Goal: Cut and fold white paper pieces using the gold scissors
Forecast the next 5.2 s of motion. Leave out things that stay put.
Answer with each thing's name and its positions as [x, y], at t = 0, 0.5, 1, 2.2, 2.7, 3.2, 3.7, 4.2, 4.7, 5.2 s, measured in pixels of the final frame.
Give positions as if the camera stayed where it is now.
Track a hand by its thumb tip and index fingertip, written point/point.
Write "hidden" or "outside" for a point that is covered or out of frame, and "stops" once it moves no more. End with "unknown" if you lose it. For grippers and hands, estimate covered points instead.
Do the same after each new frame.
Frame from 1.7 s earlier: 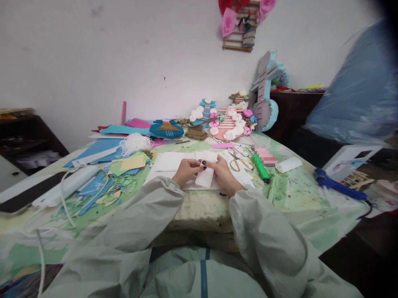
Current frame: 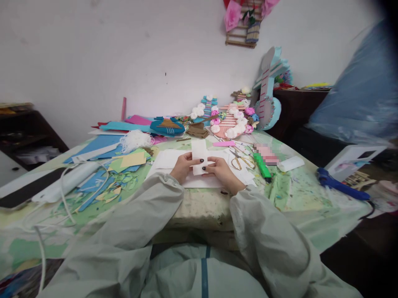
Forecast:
white paper piece: [200, 157] [193, 165] [190, 170] [187, 167] [186, 168] [188, 168] [201, 159] stops
left hand: [203, 161]/[202, 155] [202, 159]/[199, 153] [193, 151]/[188, 147] [182, 147]/[177, 142] [186, 149]/[184, 144] [189, 149]/[185, 146] [178, 155]/[177, 150] [179, 168]/[180, 160] [172, 165]/[176, 163] [179, 169]/[179, 161]
right hand: [202, 169]/[203, 162] [198, 176]/[198, 175] [197, 179]/[195, 179] [196, 173]/[196, 179] [197, 170]/[192, 168] [193, 176]/[191, 169] [206, 161]/[204, 156] [207, 162]/[204, 159] stops

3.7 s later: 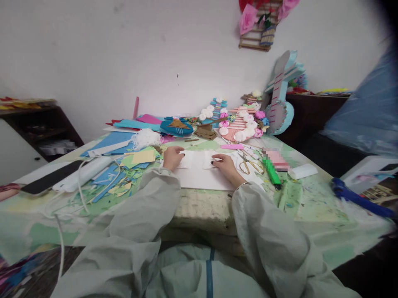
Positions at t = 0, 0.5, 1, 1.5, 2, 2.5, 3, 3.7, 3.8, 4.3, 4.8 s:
white paper piece: hidden hidden hidden hidden hidden [189, 164] [204, 168] [203, 166] [205, 165] [207, 168] [207, 168]
left hand: [186, 155]/[186, 150] [186, 168]/[188, 160] [180, 164]/[184, 163] [187, 169]/[187, 161] [188, 170]/[188, 173] [188, 166]/[187, 169] [198, 154]/[200, 157] [200, 161]/[198, 161] [200, 161]/[198, 160] [196, 166]/[198, 158] [195, 164]/[198, 161]
right hand: [213, 163]/[211, 158] [215, 164]/[211, 160] [216, 164]/[212, 161] [217, 164]/[212, 161] [216, 166]/[213, 164] [215, 167]/[212, 165] [214, 165]/[213, 155] [215, 165]/[215, 165] [215, 165]/[217, 167] [223, 165]/[218, 162] [225, 166]/[221, 163]

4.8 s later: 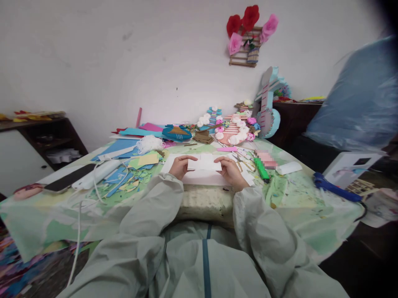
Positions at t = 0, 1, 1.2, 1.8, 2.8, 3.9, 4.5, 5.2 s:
white paper piece: [204, 166] [201, 178] [202, 170] [203, 166] [200, 167] [208, 163] [207, 165] [206, 167]
left hand: [194, 162]/[196, 160] [206, 174]/[207, 166] [206, 170]/[203, 163] [204, 166]/[201, 161] [202, 164]/[198, 159] [205, 168]/[203, 164] [204, 166]/[204, 161] [204, 167]/[201, 161]
right hand: [219, 164]/[216, 162] [212, 170]/[211, 164] [212, 162]/[211, 160] [206, 170]/[209, 167] [204, 174]/[206, 166] [209, 162]/[214, 169] [208, 166]/[212, 170] [206, 168]/[204, 169]

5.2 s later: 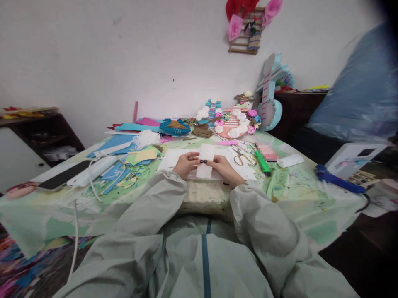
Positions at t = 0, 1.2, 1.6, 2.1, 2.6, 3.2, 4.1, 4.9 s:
white paper piece: [205, 161] [205, 165] [205, 168] [205, 168] [205, 169] [205, 170] [210, 160] [206, 159]
left hand: [203, 161]/[200, 155] [203, 160]/[200, 155] [200, 154]/[197, 156] [198, 152]/[196, 155] [205, 158]/[203, 160] [207, 163]/[205, 165] [200, 156]/[198, 159] [200, 154]/[199, 157]
right hand: [205, 163]/[203, 163] [205, 163]/[203, 160] [203, 165]/[205, 167] [203, 166]/[204, 168] [208, 159]/[206, 159] [213, 155]/[214, 157] [224, 150]/[224, 152] [208, 160]/[207, 160]

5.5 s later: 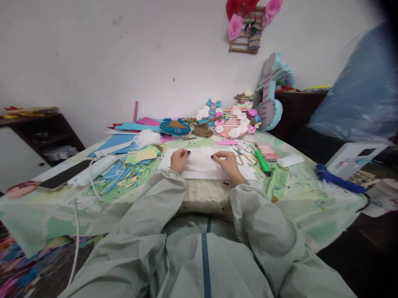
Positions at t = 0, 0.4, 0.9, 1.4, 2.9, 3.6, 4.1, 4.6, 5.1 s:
white paper piece: hidden hidden hidden [189, 159] [201, 161] [204, 153] [204, 156] [204, 156] [207, 158]
left hand: [190, 152]/[189, 154] [188, 152]/[188, 153] [184, 152]/[185, 148] [192, 163]/[190, 162] [190, 150]/[190, 149] [194, 155]/[193, 153] [192, 155]/[194, 151] [190, 154]/[193, 153] [198, 155]/[194, 153]

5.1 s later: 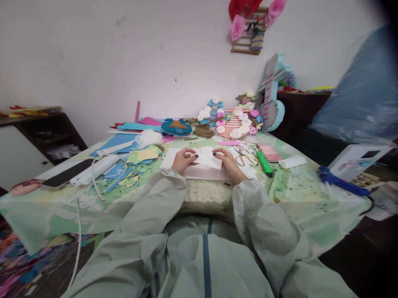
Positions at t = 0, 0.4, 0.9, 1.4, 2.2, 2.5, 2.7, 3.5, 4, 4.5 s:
white paper piece: [208, 158] [212, 170] [212, 166] [212, 166] [212, 166] [212, 166] [212, 166] [211, 167] [211, 168] [212, 170]
left hand: [200, 155]/[195, 153] [204, 157]/[202, 155] [203, 159]/[201, 153] [204, 159]/[203, 153] [203, 159]/[201, 154] [203, 158]/[201, 157] [203, 158]/[200, 158] [203, 158]/[200, 159] stops
right hand: [214, 156]/[214, 153] [209, 166]/[206, 155] [212, 161]/[210, 153] [211, 161]/[209, 155] [211, 159]/[208, 159] [210, 159]/[208, 159] [210, 160]/[208, 160] [211, 158]/[210, 161] [207, 162]/[206, 164] [205, 163]/[206, 158]

